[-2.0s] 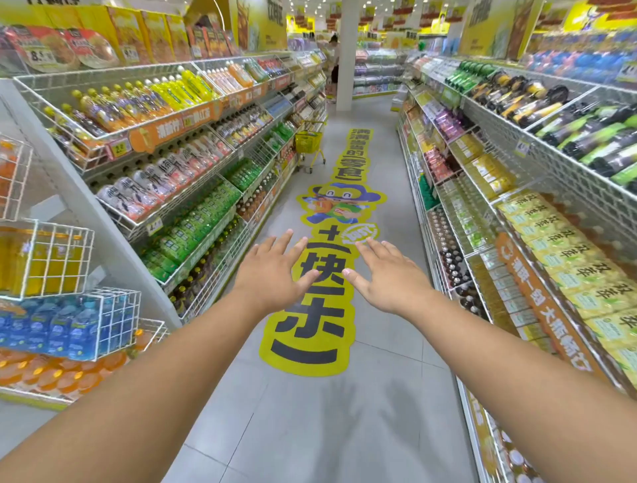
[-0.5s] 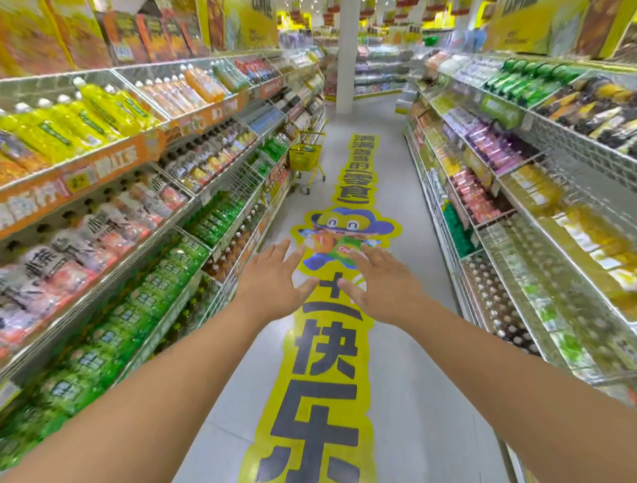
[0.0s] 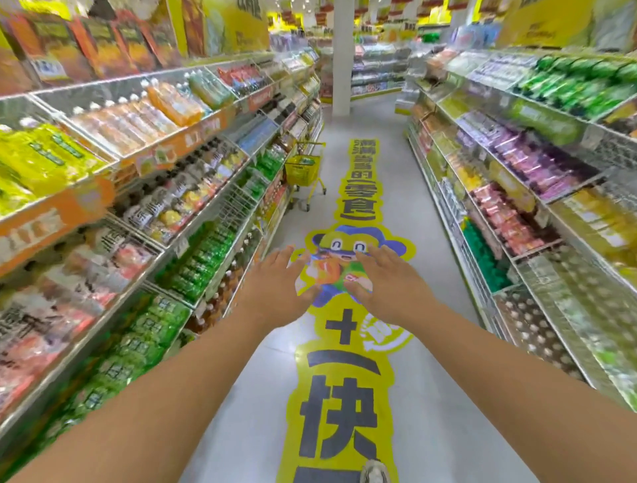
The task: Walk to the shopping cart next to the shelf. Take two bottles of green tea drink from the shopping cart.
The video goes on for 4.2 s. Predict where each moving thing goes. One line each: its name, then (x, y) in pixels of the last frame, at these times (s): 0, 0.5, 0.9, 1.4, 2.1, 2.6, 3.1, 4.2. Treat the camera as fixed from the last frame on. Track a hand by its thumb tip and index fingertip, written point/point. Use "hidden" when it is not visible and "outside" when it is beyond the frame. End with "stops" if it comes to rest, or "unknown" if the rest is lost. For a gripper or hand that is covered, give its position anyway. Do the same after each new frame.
left hand: (318, 284)/(303, 250) (341, 186)/(329, 170) (332, 150)/(323, 142) (332, 130)/(326, 122) (337, 115)/(332, 109) (332, 108)/(328, 102) (327, 105)/(321, 101) (300, 109)/(292, 107)
right hand: (346, 281)/(360, 253) (354, 179)/(362, 167) (341, 149)/(348, 141) (343, 130)/(347, 123) (343, 113)/(345, 108) (336, 104)/(338, 103) (332, 103)/(331, 101) (303, 107)/(298, 106)

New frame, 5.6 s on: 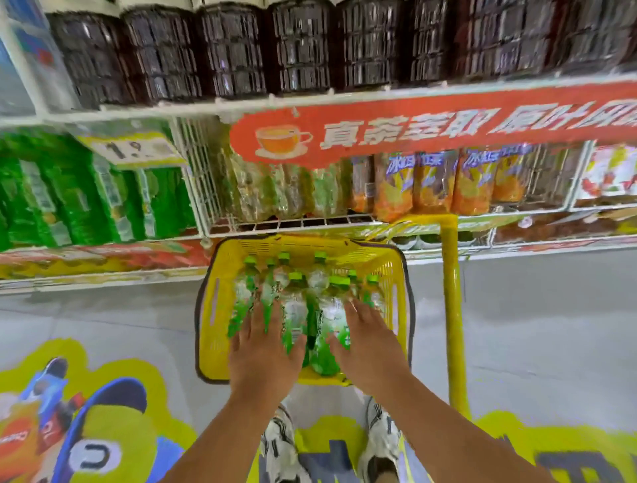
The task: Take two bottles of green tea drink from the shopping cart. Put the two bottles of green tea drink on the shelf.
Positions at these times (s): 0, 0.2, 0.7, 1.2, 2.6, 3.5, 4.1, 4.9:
left hand: (303, 330)/(273, 294) (303, 330)/(273, 302) (311, 329)/(280, 317) (301, 329)/(283, 327) unknown
right hand: (328, 329)/(349, 294) (321, 331)/(343, 300) (310, 329)/(342, 315) (321, 330)/(338, 315) unknown

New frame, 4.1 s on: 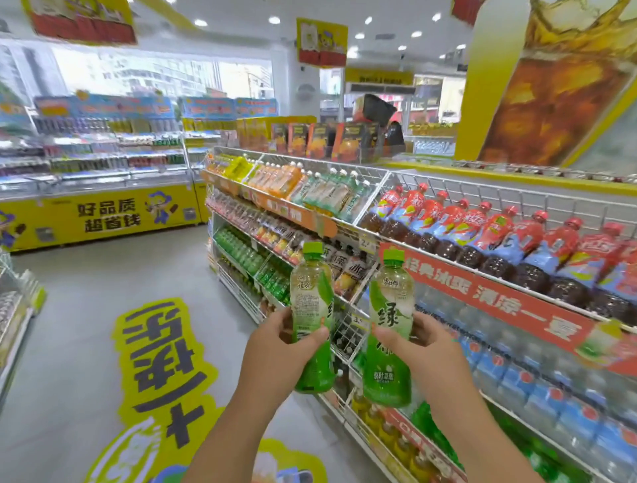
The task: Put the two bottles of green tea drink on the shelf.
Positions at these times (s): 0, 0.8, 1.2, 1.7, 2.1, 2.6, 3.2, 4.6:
green tea bottle with green cap: (313, 317) (265, 229) (253, 206) (269, 206) (273, 208) (276, 245) (293, 303) (334, 319)
green tea bottle with green cap: (390, 328) (301, 234) (279, 216) (290, 212) (292, 218) (288, 258) (304, 319) (344, 328)
left hand: (322, 329)/(311, 315) (273, 241)/(269, 233) (260, 212)/(261, 211) (275, 212)/(276, 209) (279, 216)/(280, 211) (278, 260)/(281, 253) (292, 317)/(296, 312) (339, 325)/(337, 322)
right hand: (371, 328)/(386, 311) (292, 236)/(301, 228) (269, 211)/(286, 210) (283, 209)/(297, 208) (285, 214)/(304, 215) (281, 258)/(293, 259) (299, 320)/(307, 319) (339, 327)/(345, 328)

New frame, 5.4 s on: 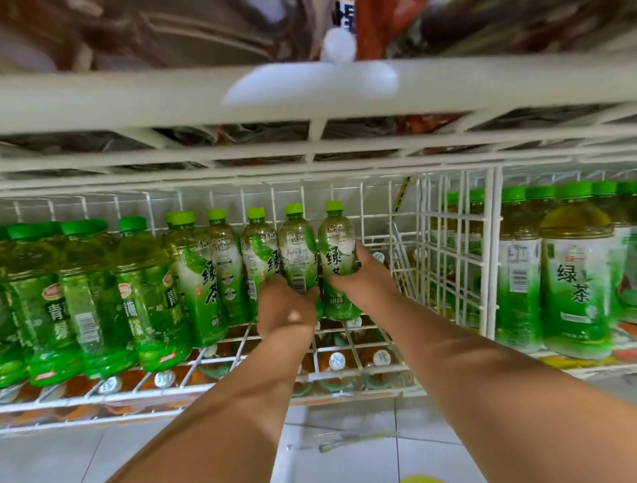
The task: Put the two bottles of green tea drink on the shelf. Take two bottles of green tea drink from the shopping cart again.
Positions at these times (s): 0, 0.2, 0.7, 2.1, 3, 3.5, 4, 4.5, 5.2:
left hand: (317, 287)/(284, 288) (311, 291)/(279, 295) (297, 311)/(276, 278) unknown
right hand: (331, 278)/(354, 240) (331, 280)/(355, 239) (332, 297)/(357, 258) unknown

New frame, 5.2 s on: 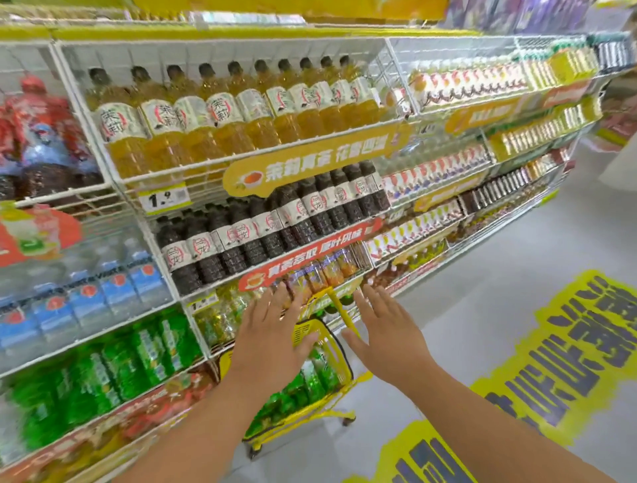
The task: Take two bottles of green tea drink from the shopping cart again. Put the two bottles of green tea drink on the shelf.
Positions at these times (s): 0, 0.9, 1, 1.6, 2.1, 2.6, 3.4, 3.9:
green tea bottle with green cap: hidden (268, 363) (268, 363) (268, 363) (266, 367) (267, 360) (280, 296) (269, 209)
green tea bottle with green cap: hidden (285, 343) (285, 343) (285, 343) (282, 342) (282, 341) (313, 268) (327, 188)
left hand: (312, 330)/(299, 288) (284, 331)/(267, 321) (281, 336)/(264, 324) (276, 375)/(255, 369) (276, 378)/(262, 385) (274, 371)/(264, 376) (289, 306)/(264, 308) (277, 220)/(244, 216)
right hand: (345, 322)/(356, 286) (290, 320)/(296, 307) (288, 327)/(292, 313) (281, 365)/(290, 353) (280, 367)/(289, 355) (279, 367)/(284, 360) (307, 294)/(310, 286) (310, 208)/(313, 202)

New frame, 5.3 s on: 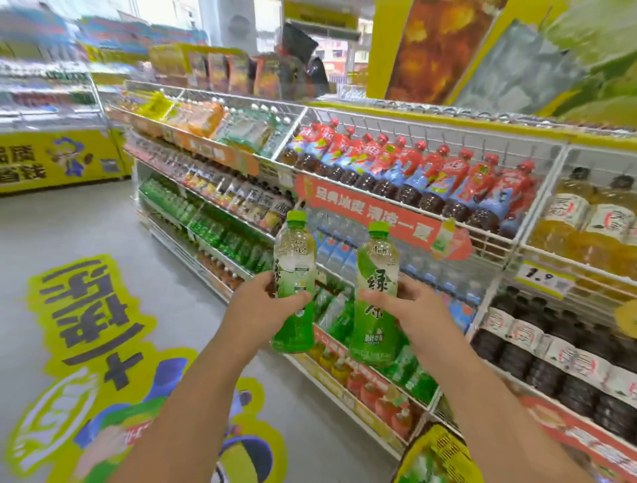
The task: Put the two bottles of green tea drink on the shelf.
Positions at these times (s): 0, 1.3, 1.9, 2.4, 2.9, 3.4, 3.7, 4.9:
green tea bottle with green cap: (295, 282) (192, 187) (208, 174) (220, 206) (230, 249) (254, 257) (259, 258) (264, 261)
green tea bottle with green cap: (375, 294) (221, 179) (220, 175) (231, 217) (240, 256) (270, 264) (285, 269) (281, 262)
left hand: (308, 293)/(299, 284) (196, 190)/(195, 189) (206, 170)/(213, 177) (219, 208)/(224, 210) (229, 255)/(232, 249) (252, 262)/(254, 260) (258, 260)/(257, 260) (264, 265)/(263, 263)
right hand: (359, 292)/(369, 279) (219, 179)/(224, 175) (218, 172)/(227, 169) (226, 217)/(236, 216) (235, 256)/(243, 255) (266, 263)/(272, 263) (279, 266)/(286, 269) (271, 262)/(273, 263)

